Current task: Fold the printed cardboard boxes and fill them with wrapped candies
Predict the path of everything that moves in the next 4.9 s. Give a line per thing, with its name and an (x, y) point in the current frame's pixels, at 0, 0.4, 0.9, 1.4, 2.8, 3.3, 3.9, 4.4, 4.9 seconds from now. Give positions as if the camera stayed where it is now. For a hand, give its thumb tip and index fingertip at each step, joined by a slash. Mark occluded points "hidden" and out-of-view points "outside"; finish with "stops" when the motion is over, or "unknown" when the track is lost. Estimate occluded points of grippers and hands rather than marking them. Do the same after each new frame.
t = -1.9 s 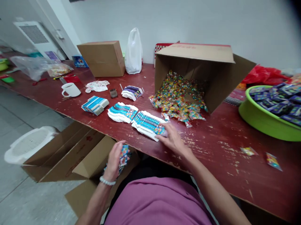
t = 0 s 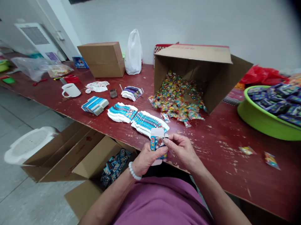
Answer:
blue printed candy box: (159, 146) (161, 146) (160, 155) (157, 154) (148, 167) (140, 159) (157, 156) (154, 156) (153, 156)
wrapped candy packet: (187, 124) (187, 124) (187, 124) (187, 124) (187, 124) (181, 130) (165, 145) hidden hidden
left hand: (168, 148)/(168, 148) (162, 146)/(154, 131) (162, 144)/(162, 144) (156, 137)/(163, 138) (151, 164)/(149, 157) (145, 162)/(145, 156) (161, 160)/(167, 151) (157, 147)/(162, 143) (155, 141)/(158, 139)
right hand: (164, 140)/(165, 144) (165, 138)/(166, 133) (166, 141)/(165, 137) (164, 143)/(163, 146) (186, 125)/(188, 124) (182, 129)/(183, 129) (166, 147)/(163, 143) (165, 143)/(161, 138) (161, 146)/(159, 147)

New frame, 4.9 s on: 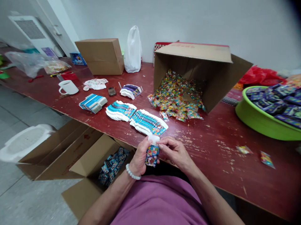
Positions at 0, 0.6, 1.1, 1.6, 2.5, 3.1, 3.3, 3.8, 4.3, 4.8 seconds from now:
blue printed candy box: (152, 154) (153, 155) (153, 154) (152, 156) (123, 153) (130, 152) (108, 158) hidden hidden hidden
blue printed candy box: (159, 129) (159, 129) (159, 129) (159, 129) (159, 129) (159, 129) (158, 129) (155, 132) (154, 153) (155, 147)
left hand: (153, 140)/(157, 138) (151, 137)/(160, 141) (152, 139)/(160, 136) (154, 141)/(160, 138) (127, 143)/(126, 141) (132, 147)/(129, 139) (114, 153)/(110, 147) (142, 138)/(141, 130) (154, 160)/(166, 161) (163, 147)/(165, 152)
right hand: (160, 145)/(157, 145) (161, 145)/(159, 145) (157, 146)/(156, 146) (154, 155)/(153, 146) (142, 153)/(144, 129) (137, 156)/(140, 132) (155, 133)/(161, 120) (164, 128)/(165, 128) (160, 138)/(156, 131) (159, 142)/(158, 145)

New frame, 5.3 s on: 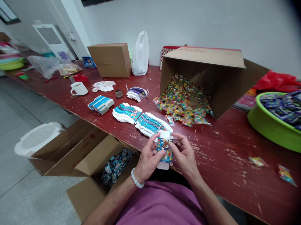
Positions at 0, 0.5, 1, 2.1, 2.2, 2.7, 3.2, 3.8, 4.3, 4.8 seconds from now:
blue printed candy box: (165, 151) (162, 158) (161, 158) (160, 158) (159, 159) (150, 171) (141, 170) (160, 155) (160, 154) (154, 158)
wrapped candy packet: (170, 120) (170, 120) (170, 120) (170, 120) (170, 120) (168, 119) (178, 131) (164, 145) hidden hidden
left hand: (166, 151)/(159, 134) (165, 149)/(165, 147) (158, 140)/(172, 147) (159, 140)/(171, 145) (158, 139)/(169, 142) (154, 170)/(152, 164) (141, 180)/(144, 174) (162, 165)/(166, 153) (163, 164)/(167, 151) (154, 142)/(162, 143)
right hand: (169, 143)/(171, 135) (170, 145)/(170, 142) (168, 146)/(166, 148) (165, 152)/(161, 152) (164, 154)/(160, 150) (170, 121)/(166, 117) (177, 127)/(179, 126) (164, 144)/(165, 143) (166, 146)/(166, 147) (163, 151)/(161, 150)

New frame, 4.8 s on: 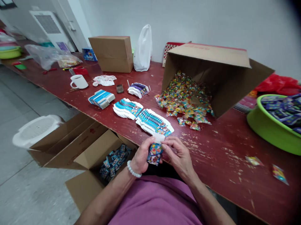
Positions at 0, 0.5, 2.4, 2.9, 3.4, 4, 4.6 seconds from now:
blue printed candy box: (164, 131) (164, 131) (163, 133) (165, 132) (161, 156) (160, 149) (164, 142)
left hand: (155, 137)/(163, 139) (153, 134)/(163, 135) (110, 141)/(108, 136) (145, 132)/(145, 127) (162, 158)/(176, 160) (169, 151)/(171, 153) (166, 145)/(158, 128)
right hand: (164, 146)/(162, 146) (164, 143)/(161, 144) (165, 133)/(172, 124) (172, 128)/(174, 128) (168, 137)/(166, 136) (166, 146)/(162, 143) (169, 136)/(170, 131)

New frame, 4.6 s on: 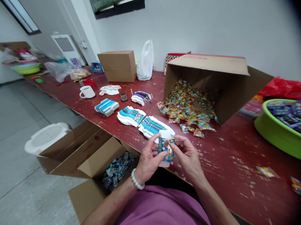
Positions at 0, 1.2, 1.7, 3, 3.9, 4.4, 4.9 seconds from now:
blue printed candy box: (166, 149) (163, 158) (164, 157) (167, 153) (160, 155) (160, 145) (156, 146)
left hand: (168, 153)/(160, 135) (161, 142)/(173, 154) (163, 143)/(172, 156) (170, 143)/(173, 139) (161, 140)/(167, 134) (162, 140)/(164, 130) (157, 147)/(155, 141)

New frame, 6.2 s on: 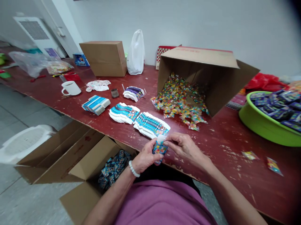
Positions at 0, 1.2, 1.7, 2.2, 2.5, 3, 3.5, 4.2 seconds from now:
blue printed candy box: (159, 149) (157, 152) (156, 155) (159, 154) (158, 155) (157, 151) (120, 155) hidden
blue printed candy box: (162, 130) (162, 130) (162, 130) (162, 130) (162, 130) (162, 130) (162, 130) (161, 139)
left hand: (167, 157)/(166, 143) (157, 138)/(162, 140) (157, 138)/(165, 140) (156, 136)/(167, 146) (159, 141)/(168, 146) (155, 135)/(161, 136) (124, 150)/(121, 147) (146, 140)/(146, 133)
right hand: (166, 143)/(164, 144) (162, 143)/(162, 139) (162, 146)/(160, 146) (161, 144)/(163, 145) (161, 150)/(159, 146) (157, 162)/(156, 137) (158, 141)/(163, 125) (170, 130)/(171, 131)

